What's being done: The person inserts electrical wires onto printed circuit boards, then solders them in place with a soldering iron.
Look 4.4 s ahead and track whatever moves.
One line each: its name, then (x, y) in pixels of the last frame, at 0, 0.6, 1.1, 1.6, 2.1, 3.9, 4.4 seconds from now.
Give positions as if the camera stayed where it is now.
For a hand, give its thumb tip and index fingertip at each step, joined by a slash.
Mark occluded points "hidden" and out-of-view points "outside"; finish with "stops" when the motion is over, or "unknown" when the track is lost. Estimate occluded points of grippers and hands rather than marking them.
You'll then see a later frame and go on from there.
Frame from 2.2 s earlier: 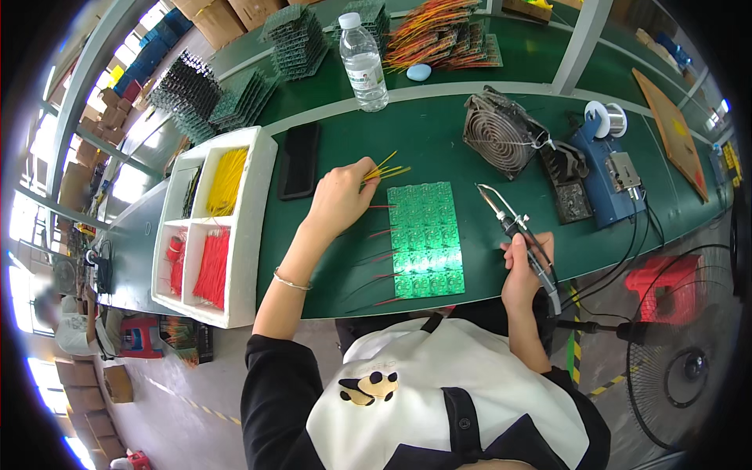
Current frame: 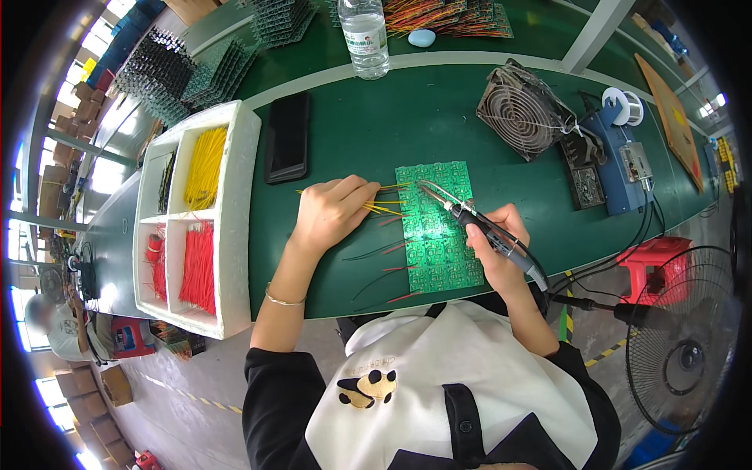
soldering iron with solder feeder: (484, 228) (498, 226) (496, 243) (485, 247) (480, 254) stops
bunch of yellow wires: (370, 202) (375, 202) (382, 214) (380, 219) (381, 222) hidden (380, 223)
left hand: (365, 196)/(373, 188) (367, 206)/(366, 197) (376, 216)/(379, 211) (370, 220)/(382, 209) (370, 221)/(382, 211) unknown
right hand: (468, 227)/(481, 227) (483, 224)/(496, 225) (484, 243)/(496, 243) (475, 252)/(488, 249) (468, 254)/(483, 253) stops

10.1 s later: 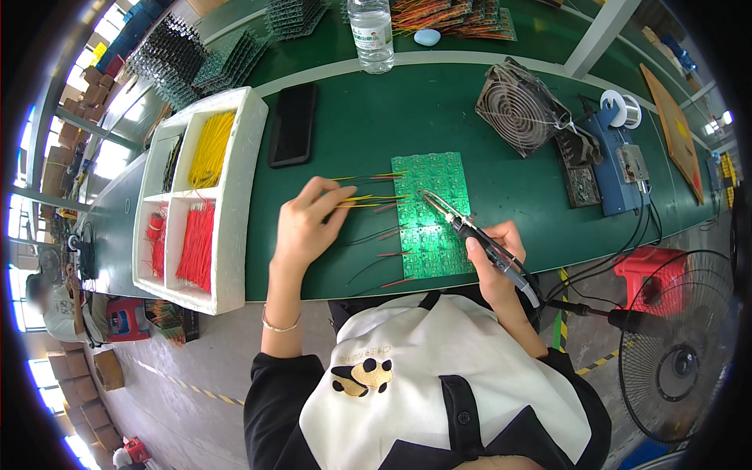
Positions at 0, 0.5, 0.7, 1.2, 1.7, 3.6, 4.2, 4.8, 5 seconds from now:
soldering iron with solder feeder: (481, 239) (491, 245) (493, 249) (483, 259) (478, 263) (479, 263) (473, 265) (484, 249) (477, 256)
bunch of yellow wires: (351, 202) (332, 225) (354, 240) (387, 230) (388, 229) (390, 229) (350, 222) (377, 232) (378, 234)
green circuit board panel: (434, 215) (434, 215) (434, 215) (434, 215) (434, 215) (434, 215) (426, 204) (423, 196) (423, 196)
left hand: (345, 202)/(349, 193) (328, 235)/(329, 229) (349, 243)/(348, 237) (388, 234)/(391, 226) (387, 234)/(391, 223) (384, 231)/(389, 220) (341, 229)/(350, 216) (369, 235)/(370, 234) (376, 234)/(375, 230)
right hand: (469, 238)/(482, 240) (483, 251)/(497, 249) (485, 256)/(500, 253) (475, 262)/(489, 261) (470, 266)/(484, 265) (471, 266)/(485, 266) (464, 268)/(478, 264) (475, 257)/(488, 251) (470, 264)/(484, 257)

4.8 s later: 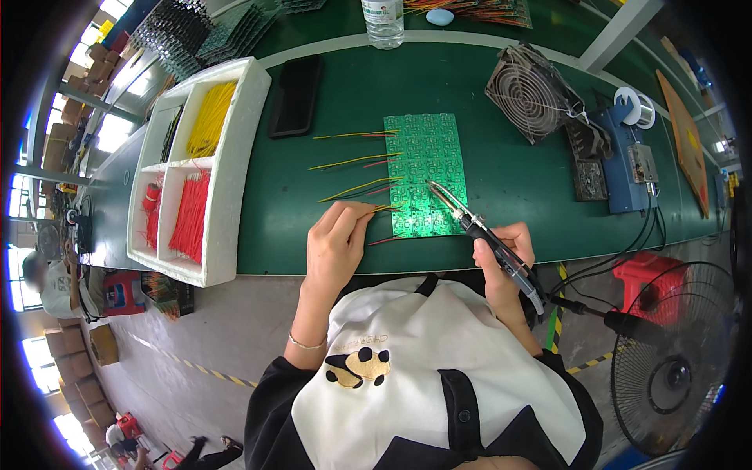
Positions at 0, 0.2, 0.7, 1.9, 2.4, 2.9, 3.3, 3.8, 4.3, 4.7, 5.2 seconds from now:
soldering iron with solder feeder: (485, 235) (478, 242) (474, 248) (475, 252) stops
bunch of yellow wires: (376, 209) (376, 211) (388, 204) stops
left hand: (368, 211)/(368, 210) (375, 211)/(373, 207) (389, 206)/(389, 202) stops
right hand: (476, 242)/(490, 237) (470, 249)/(486, 243) (465, 251)/(480, 250) (467, 256)/(482, 254) stops

